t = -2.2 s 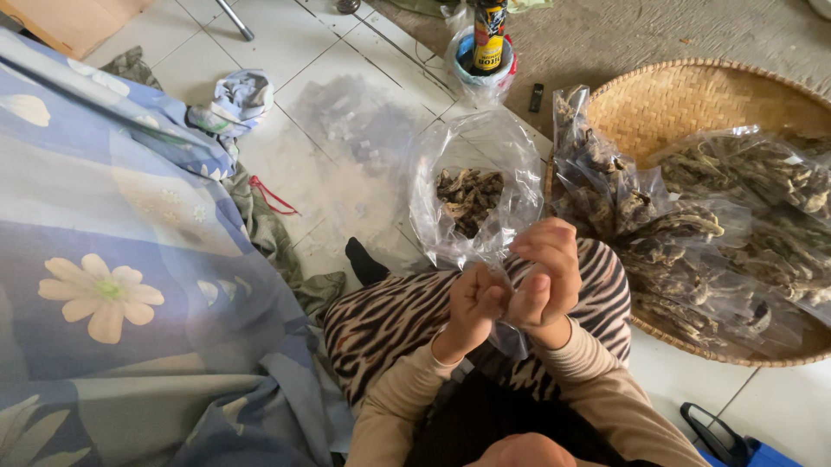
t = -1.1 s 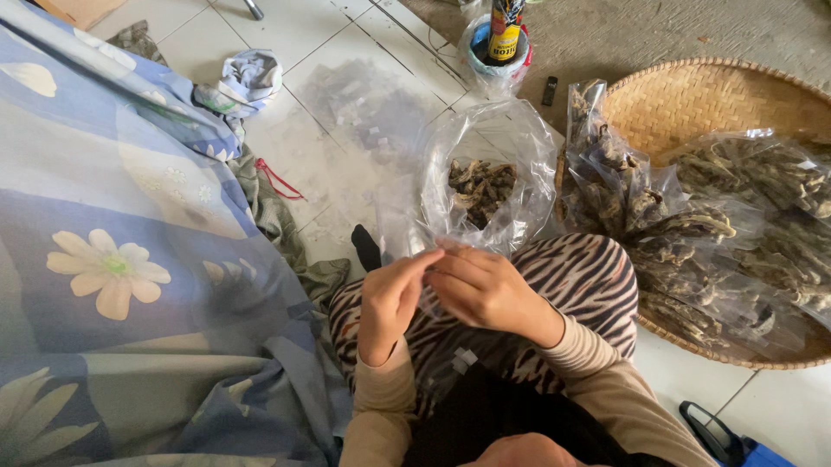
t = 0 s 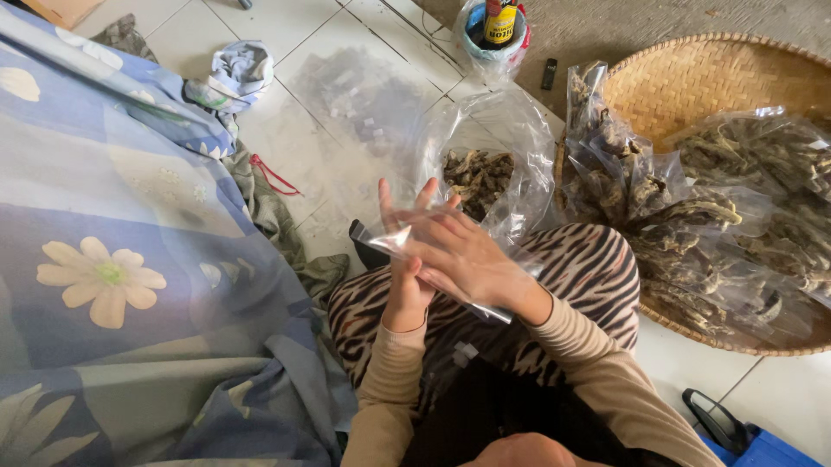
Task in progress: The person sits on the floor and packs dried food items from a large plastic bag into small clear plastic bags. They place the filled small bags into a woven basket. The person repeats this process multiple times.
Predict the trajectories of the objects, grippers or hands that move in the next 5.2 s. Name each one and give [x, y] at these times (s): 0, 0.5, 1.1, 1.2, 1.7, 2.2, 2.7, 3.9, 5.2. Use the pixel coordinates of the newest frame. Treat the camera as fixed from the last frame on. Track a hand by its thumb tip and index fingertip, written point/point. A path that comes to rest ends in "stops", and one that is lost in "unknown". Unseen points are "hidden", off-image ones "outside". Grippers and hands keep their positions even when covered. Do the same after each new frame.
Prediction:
small clear plastic bag: [435, 257] [385, 250] [399, 258] [401, 258] [410, 261] [411, 262] [386, 256] [396, 229] [397, 225]
bunch of dried brown food strips: hidden hidden hidden hidden hidden [453, 182] [480, 179] [460, 216] [465, 220]
left hand: [415, 261]/[381, 182] [310, 224]/[332, 176] [323, 218]/[363, 175] [328, 219]/[366, 175] [340, 214]/[376, 172] [342, 215]/[378, 174] [318, 222]/[349, 180] [330, 226]/[358, 207] [325, 234]/[340, 200]
right hand: [416, 277]/[391, 238] [482, 218]/[467, 211] [466, 209]/[449, 180] [468, 216]/[450, 185] [451, 223]/[438, 193] [438, 218]/[434, 189] [486, 203]/[467, 170] [491, 240]/[489, 200] [472, 236]/[468, 195]

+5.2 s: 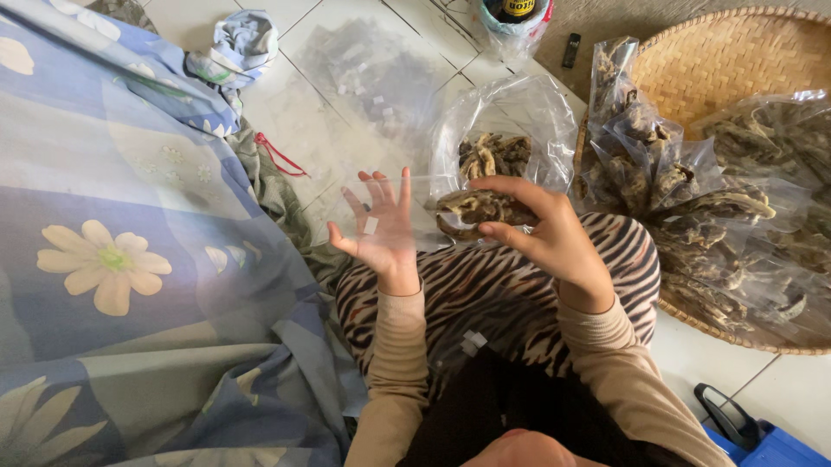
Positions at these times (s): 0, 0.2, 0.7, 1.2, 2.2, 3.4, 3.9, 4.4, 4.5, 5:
bunch of dried brown food strips: [478, 211] [472, 201] [451, 219] [424, 224] [389, 206] [404, 208] [402, 211] [398, 203] [400, 202] [393, 194]
left hand: [330, 222]/[345, 186] [348, 218]/[352, 185] [339, 221]/[348, 184] [348, 217]/[357, 185] [341, 204]/[346, 188] [362, 195]/[357, 187] [372, 193]/[366, 182] [370, 195]/[365, 183] [368, 194]/[363, 182] [376, 193]/[373, 175]
right hand: [485, 229]/[481, 184] [480, 221]/[483, 179] [465, 237]/[459, 196] [460, 236]/[444, 205] [458, 236]/[446, 207] [486, 220]/[485, 184] [493, 253]/[487, 236] [465, 212]/[445, 194] [461, 200]/[453, 187] [443, 239]/[421, 202]

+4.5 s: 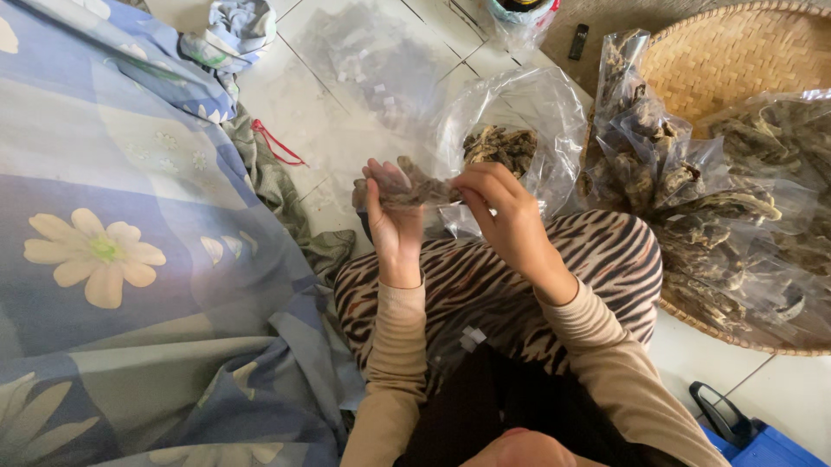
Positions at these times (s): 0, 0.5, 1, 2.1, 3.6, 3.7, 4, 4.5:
bunch of dried brown food strips: [403, 192] [396, 184] [410, 193] [410, 196] [415, 187] [417, 186] [414, 182] [415, 176]
left hand: [369, 183]/[363, 170] [377, 181]/[374, 163] [380, 180]/[386, 166] [380, 186]/[381, 168] [395, 188]/[407, 162] [398, 188]/[410, 162] [376, 184]/[404, 159] [382, 180]/[407, 159]
right hand: [467, 193]/[460, 179] [447, 232]/[426, 194] [445, 226]/[443, 196] [464, 222]/[459, 206] [440, 224]/[428, 181] [438, 222]/[428, 179] [439, 206]/[445, 180] [439, 209]/[443, 179]

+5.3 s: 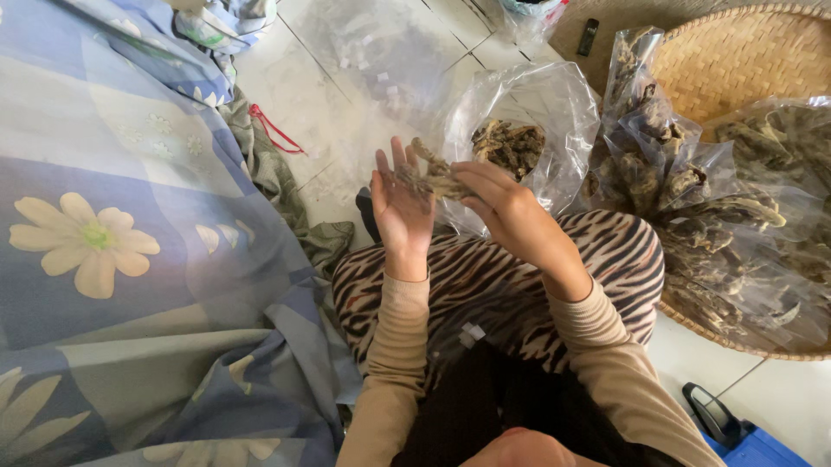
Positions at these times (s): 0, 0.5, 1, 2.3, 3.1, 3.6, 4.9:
bunch of dried brown food strips: [426, 176] [425, 163] [421, 168] [406, 170] [417, 174] [412, 177] [404, 173]
right hand: [463, 203]/[457, 171] [453, 192]/[463, 176] [454, 215]/[429, 197] [431, 202]/[452, 196] [450, 183]/[435, 153] [449, 192]/[449, 174] [440, 196]/[446, 181]

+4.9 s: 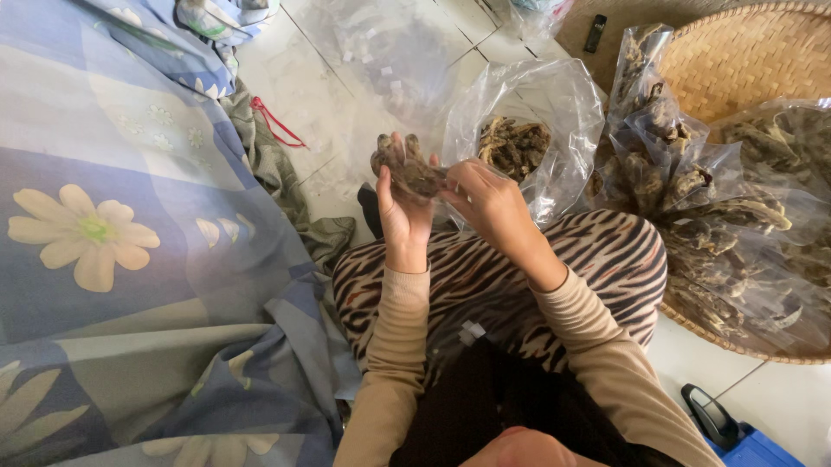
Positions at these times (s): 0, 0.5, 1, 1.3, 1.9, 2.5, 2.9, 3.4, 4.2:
small clear plastic bag: [415, 173] [417, 173] [377, 165] [393, 160] [396, 170] [417, 181] [419, 182] [416, 183] [414, 177]
bunch of dried brown food strips: [408, 169] [409, 167] [373, 172] [391, 166] [393, 173] [407, 179] stops
small dark dried food strip: hidden hidden hidden hidden [501, 178] [476, 188] [454, 202] [447, 199] [427, 186]
left hand: [383, 168]/[388, 140] [400, 173]/[407, 145] [349, 168]/[356, 147] [369, 168]/[377, 148] [371, 170]/[376, 148] [386, 174]/[388, 153] stops
right hand: [444, 194]/[451, 179] [434, 216]/[418, 191] [515, 155]/[506, 141] [490, 192]/[481, 151] [503, 166]/[501, 154] [494, 205]/[499, 193] [469, 218]/[462, 193] [490, 211]/[480, 203] [453, 197]/[457, 193]

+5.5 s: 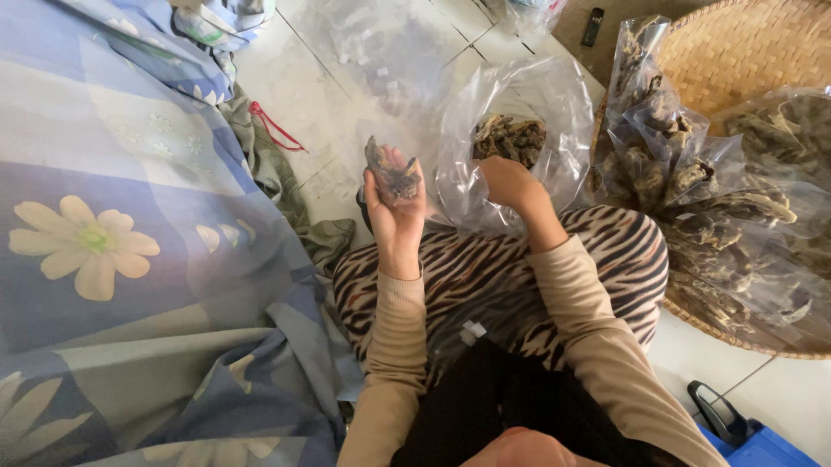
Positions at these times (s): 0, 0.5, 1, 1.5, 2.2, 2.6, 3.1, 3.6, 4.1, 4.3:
small clear plastic bag: [395, 169] [399, 172] [419, 176] [418, 175] [413, 175] [421, 173] [413, 171] [405, 174] [389, 171] [392, 170]
long tan dried food piece: hidden [542, 164] [477, 168] [444, 154] [422, 160] [418, 155] [415, 151] [412, 155] [398, 155] [401, 154]
left hand: [367, 172]/[372, 152] [373, 174]/[376, 152] [388, 176]/[389, 153] [386, 176]/[389, 150] [380, 181]/[396, 161] [377, 177]/[391, 157] [375, 174]/[389, 153] [371, 181]/[385, 158] [355, 177]/[365, 153] [360, 179]/[369, 154]
right hand: [482, 182]/[476, 171] [553, 182]/[549, 151] [477, 188]/[494, 171] [469, 178]/[463, 148] [452, 205]/[427, 171] [460, 191]/[448, 164] [462, 190]/[444, 159] [477, 183]/[460, 173] [497, 187]/[494, 174] [499, 185]/[495, 167]

